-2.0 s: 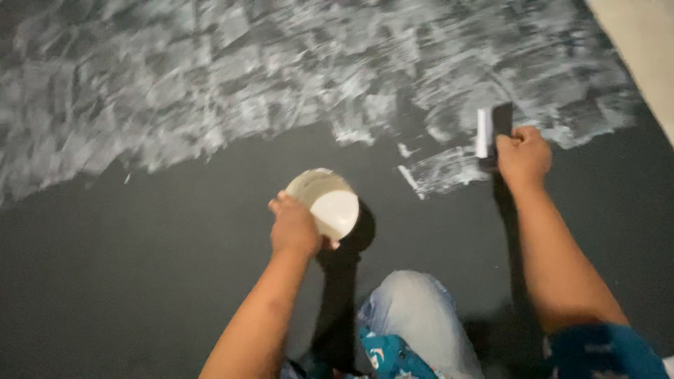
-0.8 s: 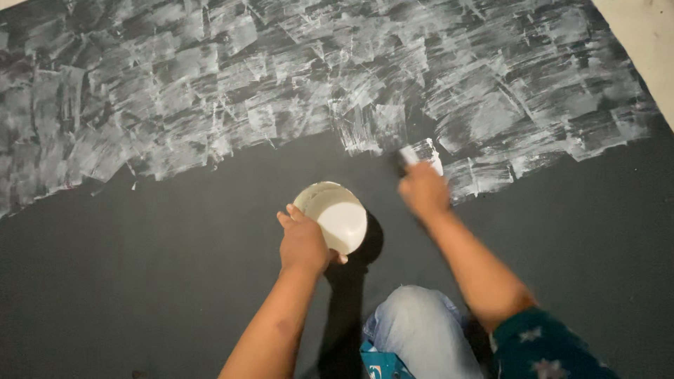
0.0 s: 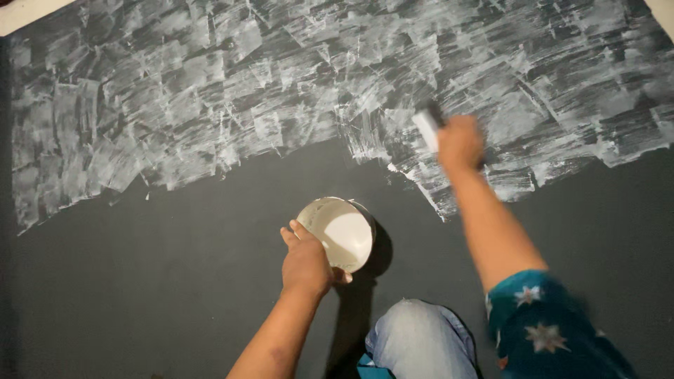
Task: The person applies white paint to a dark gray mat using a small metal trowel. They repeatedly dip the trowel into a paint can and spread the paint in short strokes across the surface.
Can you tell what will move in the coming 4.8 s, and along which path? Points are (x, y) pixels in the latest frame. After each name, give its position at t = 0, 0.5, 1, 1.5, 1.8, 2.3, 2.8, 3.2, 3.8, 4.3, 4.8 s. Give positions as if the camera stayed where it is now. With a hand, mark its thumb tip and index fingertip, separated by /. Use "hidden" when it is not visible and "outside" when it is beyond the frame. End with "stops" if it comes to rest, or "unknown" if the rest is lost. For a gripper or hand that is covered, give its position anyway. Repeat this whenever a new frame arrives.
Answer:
open can of white paint: (337, 235) (337, 236) (335, 231) (274, 247) (211, 272) (200, 263) stops
small black flat trowel: (431, 125) (445, 186) (416, 258) (412, 259) (399, 255) (377, 251) (193, 263) (197, 255) (308, 151) (385, 125) (211, 199)
left hand: (350, 283)/(288, 222) (347, 278)/(285, 221) (347, 257)/(276, 235) (270, 273)/(270, 255) (211, 295)/(212, 279) (173, 303)/(195, 288) (222, 324)/(251, 353) (236, 320)/(259, 351) (231, 315)/(253, 347) (234, 316)/(256, 348) (225, 315)/(240, 351)
right hand: (448, 122)/(452, 121) (445, 195)/(457, 187) (406, 275)/(416, 284) (405, 271)/(413, 277) (393, 268)/(405, 275) (376, 263)/(389, 252) (210, 263)/(214, 256) (216, 264)/(219, 256) (305, 164)/(315, 156) (381, 135)/(392, 129) (223, 209)/(230, 197)

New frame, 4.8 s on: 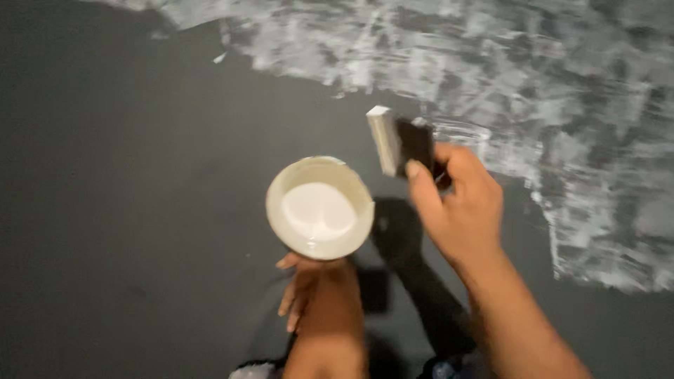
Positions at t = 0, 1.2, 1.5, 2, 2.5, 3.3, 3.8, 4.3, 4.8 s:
small black flat trowel: (402, 144) (410, 189) (540, 204) (535, 210) (330, 199) (499, 246) (492, 244) (497, 244) (493, 225)
right hand: (420, 170)/(431, 157) (411, 213)/(423, 205) (540, 214)/(555, 214) (541, 225)/(550, 222) (364, 222)/(358, 202) (502, 253)/(517, 247) (503, 263)/(518, 259) (505, 261)/(514, 256) (500, 239)/(504, 239)

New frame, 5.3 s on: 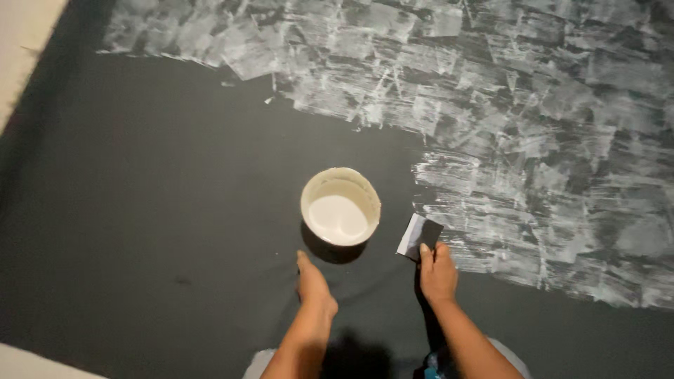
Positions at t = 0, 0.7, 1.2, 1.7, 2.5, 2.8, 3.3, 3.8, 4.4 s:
open can of white paint: (340, 211) (280, 148) (250, 106) (241, 113) stops
small black flat trowel: (420, 238) (408, 236) (409, 239) (410, 250) (411, 281) (411, 276) (405, 245) (233, 94) (270, 103)
left hand: (297, 245)/(306, 257) (264, 167)/(260, 148) (234, 119)/(236, 117) (173, 158)/(154, 175) (157, 180)/(136, 183) (159, 179)/(136, 184) (179, 154)/(148, 162) (168, 145)/(140, 157) (179, 148)/(150, 164)
right hand: (422, 246)/(431, 247) (409, 246)/(423, 241) (410, 251)/(425, 246) (410, 258)/(423, 255) (410, 286)/(425, 287) (410, 279)/(423, 280) (408, 248)/(421, 255) (246, 111)/(251, 108) (275, 109)/(288, 108)

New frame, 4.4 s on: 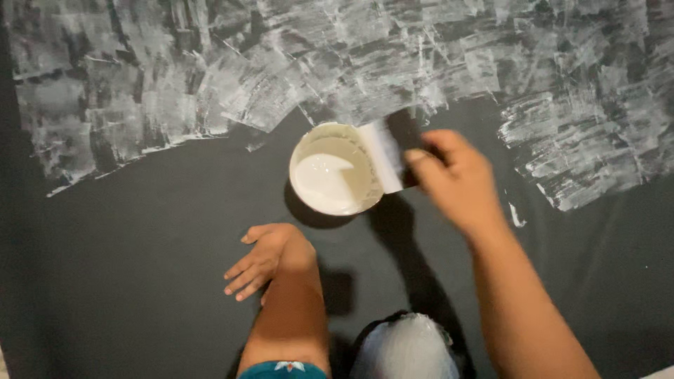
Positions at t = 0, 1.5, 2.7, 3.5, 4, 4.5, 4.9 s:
small black flat trowel: (394, 149) (442, 120) (334, 151) (473, 159) (475, 160) (404, 143) (318, 168)
right hand: (416, 156)/(418, 144) (449, 138)/(456, 130) (359, 169)/(363, 153) (485, 170)/(495, 164) (486, 180)/(492, 173) (416, 167)/(431, 151) (336, 168)/(334, 165)

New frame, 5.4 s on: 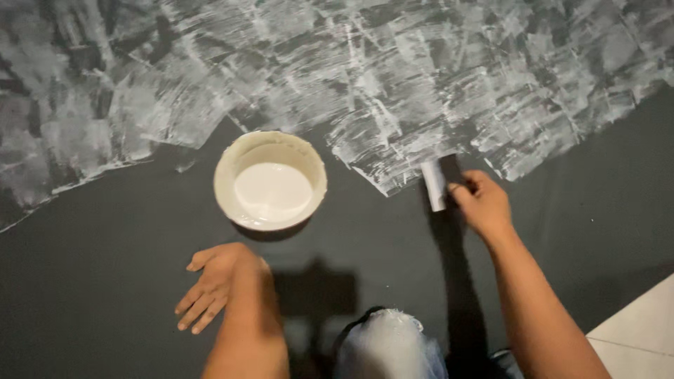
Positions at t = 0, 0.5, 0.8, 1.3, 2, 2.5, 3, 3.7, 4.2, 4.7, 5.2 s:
open can of white paint: (271, 181) (271, 181) (271, 181) (271, 181) (270, 178) (257, 230) (216, 330) (219, 333) (219, 330) (217, 331) (220, 339)
small black flat trowel: (443, 181) (443, 184) (482, 165) (441, 201) (368, 290) (379, 274) (358, 299) (343, 330) (345, 323) (341, 314) (343, 312)
left hand: (187, 275)/(173, 316) (189, 274)/(174, 317) (187, 277)/(171, 320) (183, 272)/(169, 323) (252, 199)/(220, 203) (241, 255)/(242, 232) (202, 363)/(203, 340) (224, 340)/(213, 340) (216, 344)/(209, 338) (215, 343)/(207, 340) (219, 347)/(211, 329)
right hand: (453, 182)/(458, 175) (453, 197)/(458, 183) (497, 169)/(502, 163) (448, 214)/(454, 205) (372, 304)/(375, 292) (378, 295)/(382, 285) (362, 320)/(370, 304) (354, 347)/(361, 321) (356, 343)/(364, 316) (356, 337)/(360, 311) (357, 334)/(365, 307)

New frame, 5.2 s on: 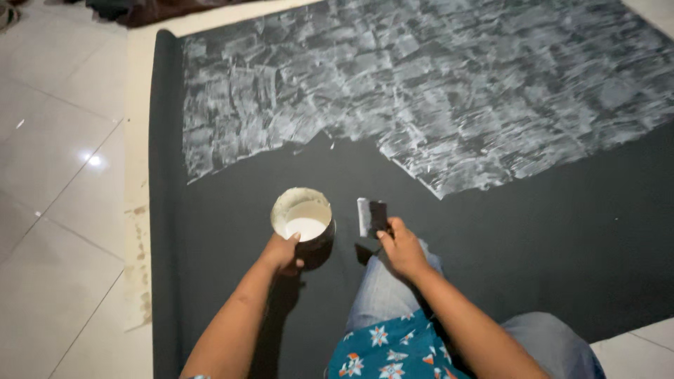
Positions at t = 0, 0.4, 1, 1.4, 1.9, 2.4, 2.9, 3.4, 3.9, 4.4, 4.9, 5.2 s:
open can of white paint: (303, 221) (303, 218) (303, 218) (303, 218) (303, 218) (303, 218) (303, 218) (303, 218) (303, 218) (307, 219) (330, 229) (309, 225)
small black flat trowel: (373, 218) (374, 221) (369, 223) (301, 220) (301, 211) (332, 160) (374, 155) (392, 205) (387, 200) (364, 193) (323, 225) (340, 204)
left hand: (302, 228)/(298, 231) (269, 233)/(257, 241) (277, 248)/(232, 243) (277, 250)/(234, 233) (277, 248)/(232, 230) (280, 250)/(234, 233) (280, 252)/(234, 232) (279, 252)/(234, 230) (276, 250)/(241, 232) (296, 238)/(282, 218) (318, 245)/(297, 216) (294, 244)/(278, 224)
right hand: (380, 232)/(387, 221) (382, 233)/(386, 228) (378, 230)/(381, 228) (321, 224)/(319, 219) (320, 213)/(320, 203) (337, 169)/(340, 161) (384, 151)/(392, 148) (393, 206)/(395, 207) (389, 202)/(392, 203) (370, 199)/(375, 196) (335, 229)/(335, 225) (350, 212)/(355, 204)

